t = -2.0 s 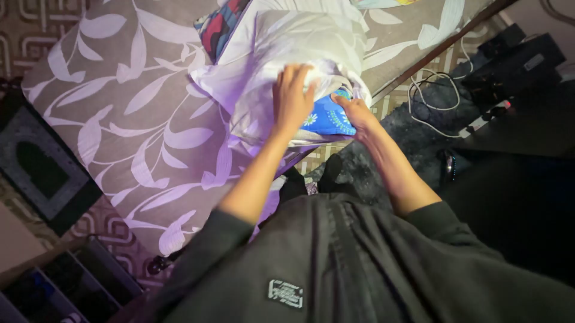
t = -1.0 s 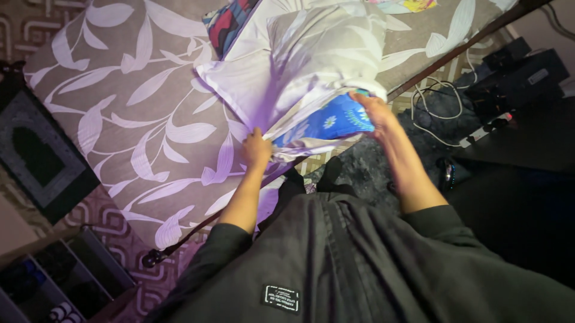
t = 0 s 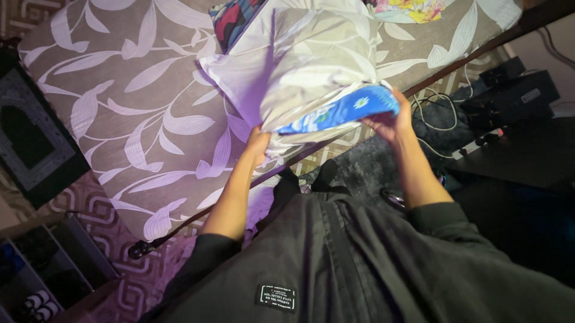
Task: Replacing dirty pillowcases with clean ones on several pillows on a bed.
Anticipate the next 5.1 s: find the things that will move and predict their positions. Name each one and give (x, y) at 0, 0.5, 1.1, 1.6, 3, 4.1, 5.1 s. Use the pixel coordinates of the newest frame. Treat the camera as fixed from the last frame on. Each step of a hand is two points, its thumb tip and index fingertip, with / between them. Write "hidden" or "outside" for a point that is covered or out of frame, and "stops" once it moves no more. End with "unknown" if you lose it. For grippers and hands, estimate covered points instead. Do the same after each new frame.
blue floral pillow: (341, 109) (374, 115) (387, 113) (376, 108) (278, 82) (254, 140) (257, 135)
beige leaf-print pillowcase: (319, 70) (328, 75) (348, 57) (340, 65) (319, 114) (329, 126) (339, 131)
left hand: (270, 136)/(274, 123) (307, 137)/(314, 127) (297, 87)/(297, 84) (310, 112)/(308, 95) (274, 86)/(279, 71) (257, 137)/(244, 124) (297, 128)/(302, 110)
right hand: (386, 89)/(368, 94) (350, 112)/(344, 110) (379, 120)/(385, 109) (367, 126)/(372, 116) (426, 98)/(406, 99) (430, 94)/(422, 112) (384, 122)/(396, 115)

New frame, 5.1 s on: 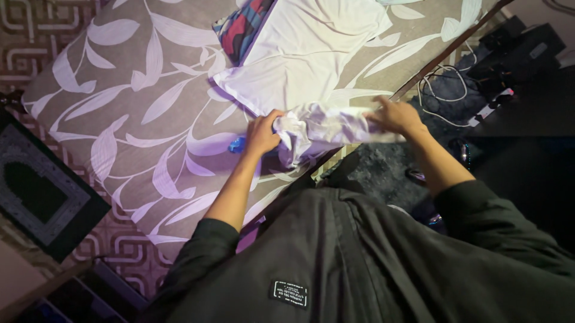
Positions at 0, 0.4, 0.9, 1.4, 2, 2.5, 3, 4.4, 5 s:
blue floral pillow: (241, 144) (265, 131) (255, 131) (257, 136) (221, 138) (230, 156) (211, 171) (271, 139) (260, 155)
beige leaf-print pillowcase: (322, 128) (337, 151) (336, 150) (335, 131) (315, 122) (321, 117) (320, 116) (354, 110) (347, 109)
left hand: (279, 131)/(281, 113) (310, 125)/(312, 109) (291, 132)/(295, 120) (252, 137)/(239, 129) (272, 129)/(264, 110) (242, 136)/(232, 115) (227, 144)/(210, 138) (276, 143)/(261, 136) (310, 145)/(302, 126)
right hand: (366, 114)/(378, 104) (329, 134)/(331, 125) (327, 129)/(341, 133) (372, 113)/(383, 124) (369, 121)/(367, 106) (430, 99)/(431, 102) (447, 91)/(447, 93) (374, 103)/(382, 75) (346, 120)/(344, 116)

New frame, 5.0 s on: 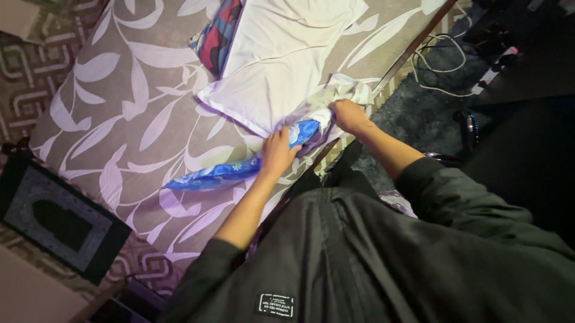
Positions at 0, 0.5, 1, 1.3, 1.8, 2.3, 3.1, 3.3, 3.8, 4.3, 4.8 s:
blue floral pillow: (252, 163) (259, 136) (278, 91) (298, 74) (304, 81) (244, 108) (285, 83) (318, 84) (330, 90) (320, 89) (279, 49)
beige leaf-print pillowcase: (334, 103) (354, 104) (348, 106) (344, 102) (340, 97) (337, 95) (368, 97) (394, 112) (415, 119) (388, 116) (388, 116)
left hand: (301, 146)/(290, 129) (239, 143)/(238, 124) (245, 112)/(235, 87) (251, 66)/(247, 53) (263, 79)/(258, 72) (205, 99)/(199, 98) (262, 71)/(254, 68) (307, 63)/(298, 58) (330, 72)/(319, 63) (303, 72)/(290, 62) (317, 60)/(308, 44)
right hand: (334, 115)/(332, 111) (394, 80)/(390, 77) (336, 69)/(333, 60) (366, 70)/(362, 58) (372, 47)/(359, 52) (333, 102)/(354, 89) (384, 96)/(388, 90) (426, 109)/(435, 99) (435, 100)/(439, 95) (381, 61)/(379, 61) (365, 24)/(370, 15)

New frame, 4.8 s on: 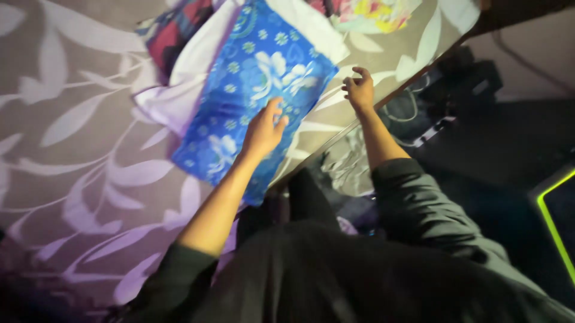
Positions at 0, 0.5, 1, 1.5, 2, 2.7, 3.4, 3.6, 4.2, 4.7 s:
pastel floral pillowcase: (370, 14) outside outside outside (335, 4) (301, 71) (250, 126) (236, 123) (220, 121) (228, 150)
left hand: (287, 118)/(280, 98) (301, 82)/(299, 73) (298, 83)/(297, 76) (304, 97)/(301, 81) (267, 113)/(266, 104) (268, 126)/(274, 117) (193, 108)/(201, 101) (177, 99)/(188, 94) (122, 100)/(127, 85) (206, 115)/(211, 109)
right hand: (346, 78)/(353, 68) (359, 3)/outside (336, 30)/(340, 32) (313, 73)/(312, 73) (302, 48)/(301, 56) (293, 116)/(290, 112) (287, 113)/(282, 118) (274, 138)/(278, 129) (290, 100)/(288, 99) (232, 147)/(234, 139)

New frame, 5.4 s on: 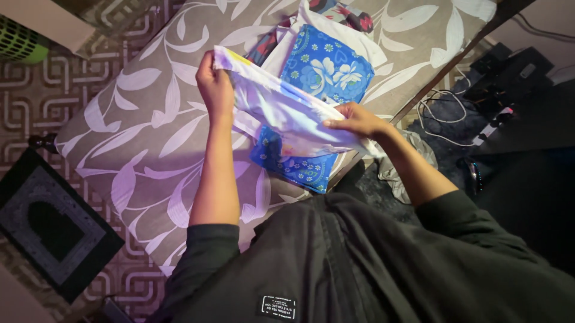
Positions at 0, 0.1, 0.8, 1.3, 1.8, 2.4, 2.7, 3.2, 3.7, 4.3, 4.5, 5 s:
pastel floral pillowcase: (289, 112) (292, 112) (299, 99) (272, 106) (288, 105) (290, 70) (295, 73) (296, 75) (268, 61) (167, 62) (159, 70) (239, 138)
left hand: (222, 59)/(228, 54) (226, 69)/(228, 59) (272, 79)/(286, 80) (232, 63)/(239, 54) (281, 76)/(285, 64) (259, 34)/(257, 31) (272, 33)/(269, 31) (276, 33)/(278, 30) outside outside outside (142, 129)/(150, 124)
right hand: (328, 121)/(325, 122) (325, 117)/(321, 117) (350, 112)/(349, 105) (314, 125)/(305, 123) (306, 89)/(322, 40) (337, 17)/(336, 23) (349, 32)/(348, 28) (360, 34)/(359, 39) (330, 21)/(324, 11) (300, 99)/(300, 70) (302, 84)/(303, 85) (357, 113)/(358, 111)

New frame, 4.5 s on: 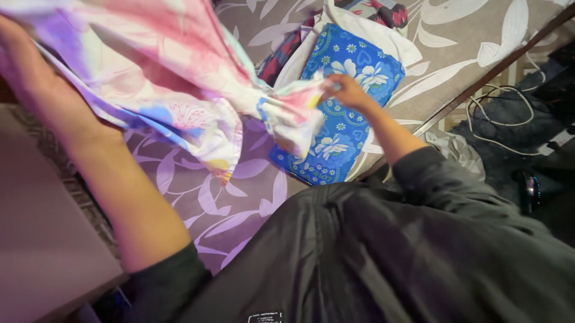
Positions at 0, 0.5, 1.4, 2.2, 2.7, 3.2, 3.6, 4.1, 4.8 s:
blue floral pillow: (337, 106) (337, 106) (340, 29) outside (297, 27) (296, 83) (295, 138) (297, 145) (294, 145)
pastel floral pillowcase: (184, 72) (257, 140) (298, 132) (297, 114) (289, 146) (267, 134) (246, 105) (245, 97) (246, 95)
left hand: (6, 30)/(38, 8) (169, 125)/(177, 120) (234, 136)/(239, 136) (238, 145)/(247, 148) (213, 153)/(223, 155) (219, 102)/(229, 99) (213, 73)/(225, 67) (202, 65)/(214, 56) (204, 62)/(219, 54)
right hand: (325, 86)/(325, 88) (381, 118)/(383, 116) (377, 69)/(378, 76) outside unknown

